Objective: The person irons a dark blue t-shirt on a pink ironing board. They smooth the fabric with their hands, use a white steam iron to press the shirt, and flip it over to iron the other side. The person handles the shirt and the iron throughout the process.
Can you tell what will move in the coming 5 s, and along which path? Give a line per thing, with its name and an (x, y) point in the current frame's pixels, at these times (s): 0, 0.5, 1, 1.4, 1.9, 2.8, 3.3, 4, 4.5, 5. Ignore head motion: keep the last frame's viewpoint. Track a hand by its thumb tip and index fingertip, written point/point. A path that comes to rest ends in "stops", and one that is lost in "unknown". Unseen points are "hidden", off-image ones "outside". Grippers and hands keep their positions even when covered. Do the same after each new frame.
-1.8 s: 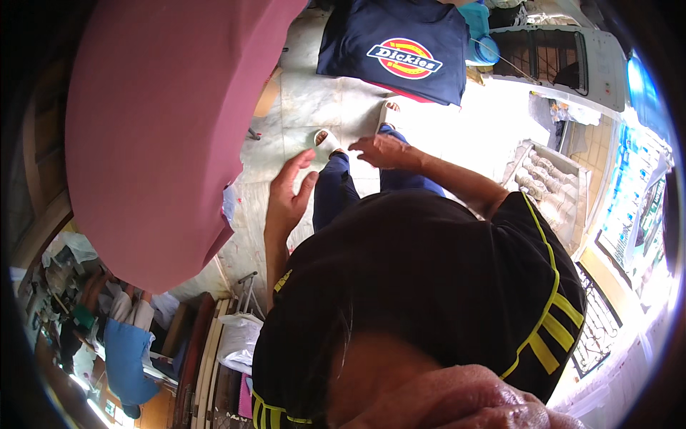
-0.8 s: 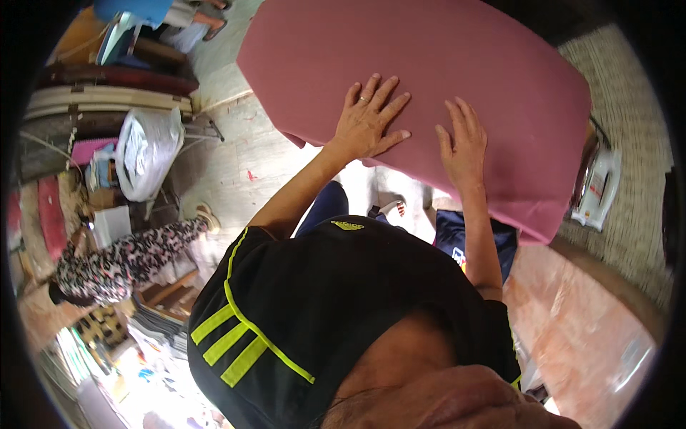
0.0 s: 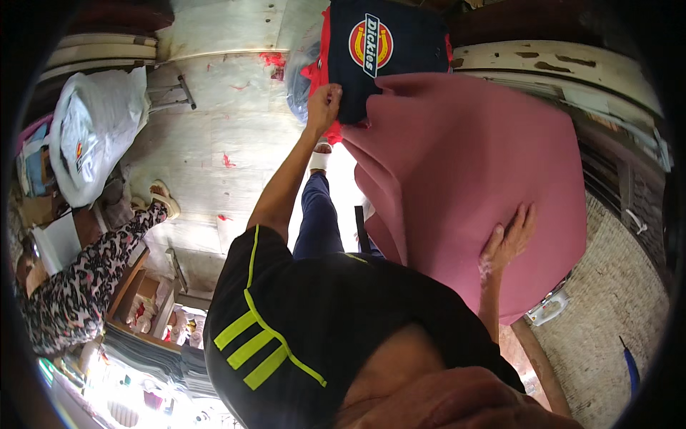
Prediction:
navy sleeveless Dickies t-shirt: (384, 45) (379, 51) (383, 42) (391, 32) (643, 223) (524, 326) (522, 236) (524, 254) (537, 223) (423, 346)
left hand: (340, 91)/(337, 86) (335, 75)/(327, 78) (353, 77)/(348, 79) (374, 9)/(368, 5) (634, 306)/(637, 298) (482, 320)/(481, 302) (459, 260)/(465, 253) (473, 246)/(479, 246) (375, 415)/(378, 400) outside
right hand: (498, 225)/(523, 205) (502, 233)/(526, 210) (500, 231)/(524, 208) (497, 225)/(520, 205) (497, 270)/(569, 239) (599, 368)/(606, 357) (529, 268)/(535, 265) (563, 269)/(567, 263) unknown

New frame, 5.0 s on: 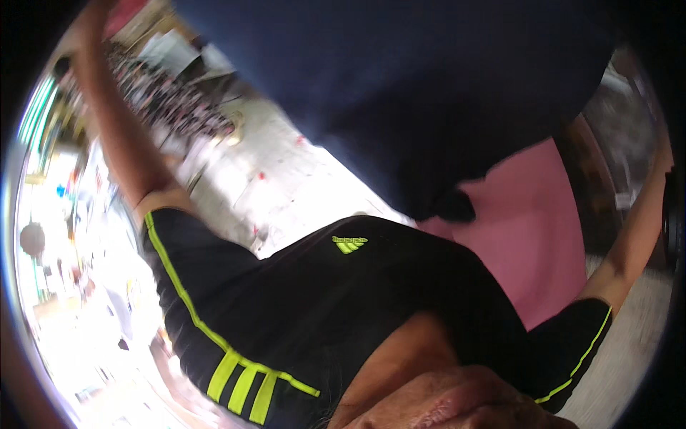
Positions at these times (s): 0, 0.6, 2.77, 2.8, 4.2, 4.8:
navy sleeveless Dickies t-shirt: (413, 80) (245, 33) (490, 199) (498, 202) (495, 224) (494, 206)
left hand: outside (136, 153)/(136, 155) (487, 324)/(499, 325) (484, 326)/(497, 328) (444, 183)/(455, 159) (430, 95)/(424, 91)

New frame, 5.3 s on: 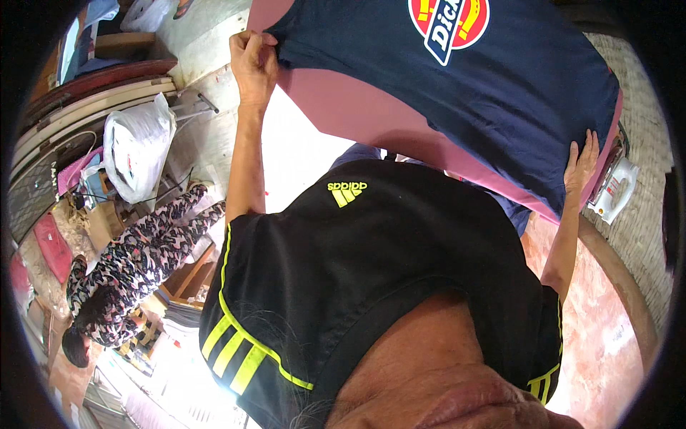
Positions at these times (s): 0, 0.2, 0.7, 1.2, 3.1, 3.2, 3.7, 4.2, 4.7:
navy sleeveless Dickies t-shirt: (482, 73) (489, 79) (476, 84) (488, 65) (496, 55) (497, 49) (546, 101) (558, 106) (539, 106)
left hand: (269, 45)/(268, 35) (297, 62)/(287, 48) (250, 51)/(243, 45) (244, 48)/(240, 36) (396, 123)/(395, 111) (388, 127)/(389, 114) (604, 59)/(616, 65) (609, 49)/(615, 53) unknown
right hand: (575, 140)/(588, 128) (575, 142)/(589, 131) (577, 124)/(592, 111) (576, 111)/(594, 101) (568, 124)/(588, 116) (567, 126)/(587, 117) (566, 178)/(582, 173) (549, 205)/(556, 200) (572, 196)/(581, 197)

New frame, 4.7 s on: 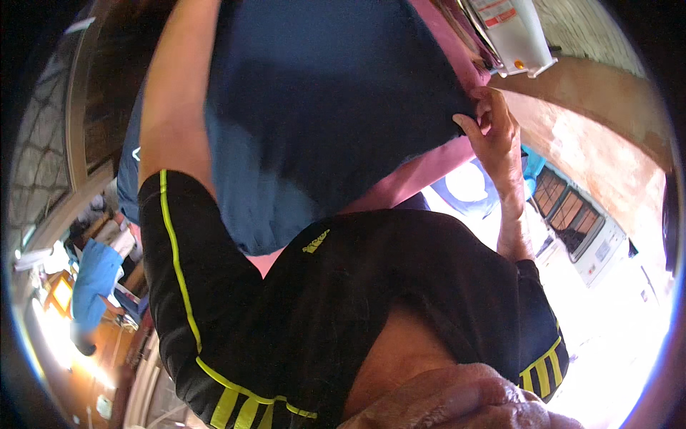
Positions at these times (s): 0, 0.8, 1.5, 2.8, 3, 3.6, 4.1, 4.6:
navy sleeveless Dickies t-shirt: (311, 113) (279, 147) (275, 166) (210, 185) (207, 169) (215, 177) (204, 210) (201, 210)
right hand: (456, 114)/(471, 93) (463, 74)/(471, 53) (497, 80)/(497, 76) (254, 184)/(239, 185) (201, 191)/(197, 185) (120, 181)/(122, 172) (182, 254)/(177, 261) (213, 242)/(202, 250)

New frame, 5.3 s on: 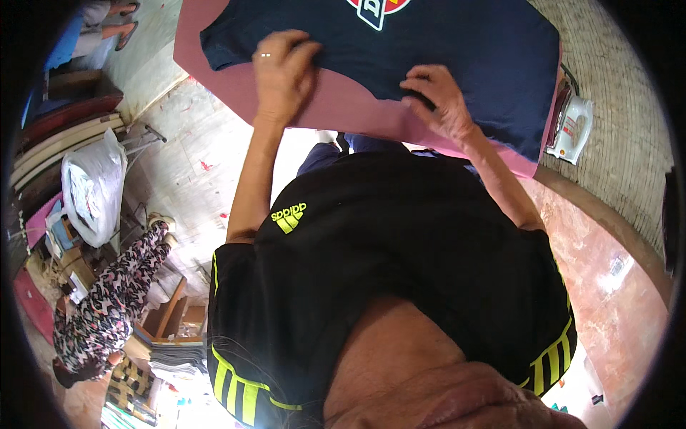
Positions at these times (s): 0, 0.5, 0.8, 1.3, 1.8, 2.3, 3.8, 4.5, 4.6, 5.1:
navy sleeveless Dickies t-shirt: (418, 45) (420, 46) (421, 37) (410, 52) (414, 57) (449, 50) (421, 77) (450, 84) (445, 82) (453, 63)
left hand: (306, 64)/(315, 48) (386, 108)/(388, 98) (396, 101)/(399, 90) (378, 99)/(388, 94) (379, 82)/(384, 76) (382, 94)/(367, 88) (381, 110)/(365, 108) (366, 103)/(353, 104) (371, 109)/(356, 107) (424, 42)/(427, 17)
right hand: (406, 95)/(402, 81) (415, 82)/(416, 70) (407, 79)/(423, 48) (435, 65)/(460, 40) (412, 86)/(412, 82) (492, 107)/(494, 101) (556, 61)/(569, 61) (529, 146)/(538, 144) (527, 146)/(536, 143) (512, 103)/(520, 91)

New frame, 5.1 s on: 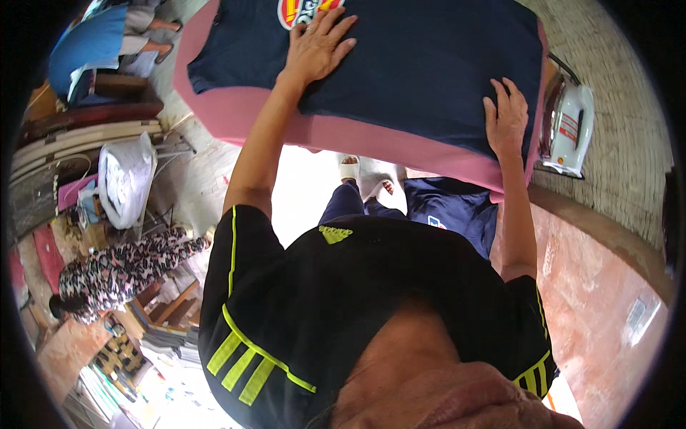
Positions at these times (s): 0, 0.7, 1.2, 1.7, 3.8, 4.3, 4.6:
navy sleeveless Dickies t-shirt: (391, 59) (367, 38) (358, 19) (361, 27) (388, 76) (391, 64) (366, 60)
left hand: (352, 44)/(350, 19) (226, 62)/(210, 50) (200, 40)/(189, 45) outside unknown
right hand: (484, 96)/(490, 80) (486, 102)/(499, 81) (487, 107)/(502, 88) (487, 111)/(504, 95) (527, 10)/(531, 17) (491, 27)/(510, 15) (421, 65)/(436, 37)

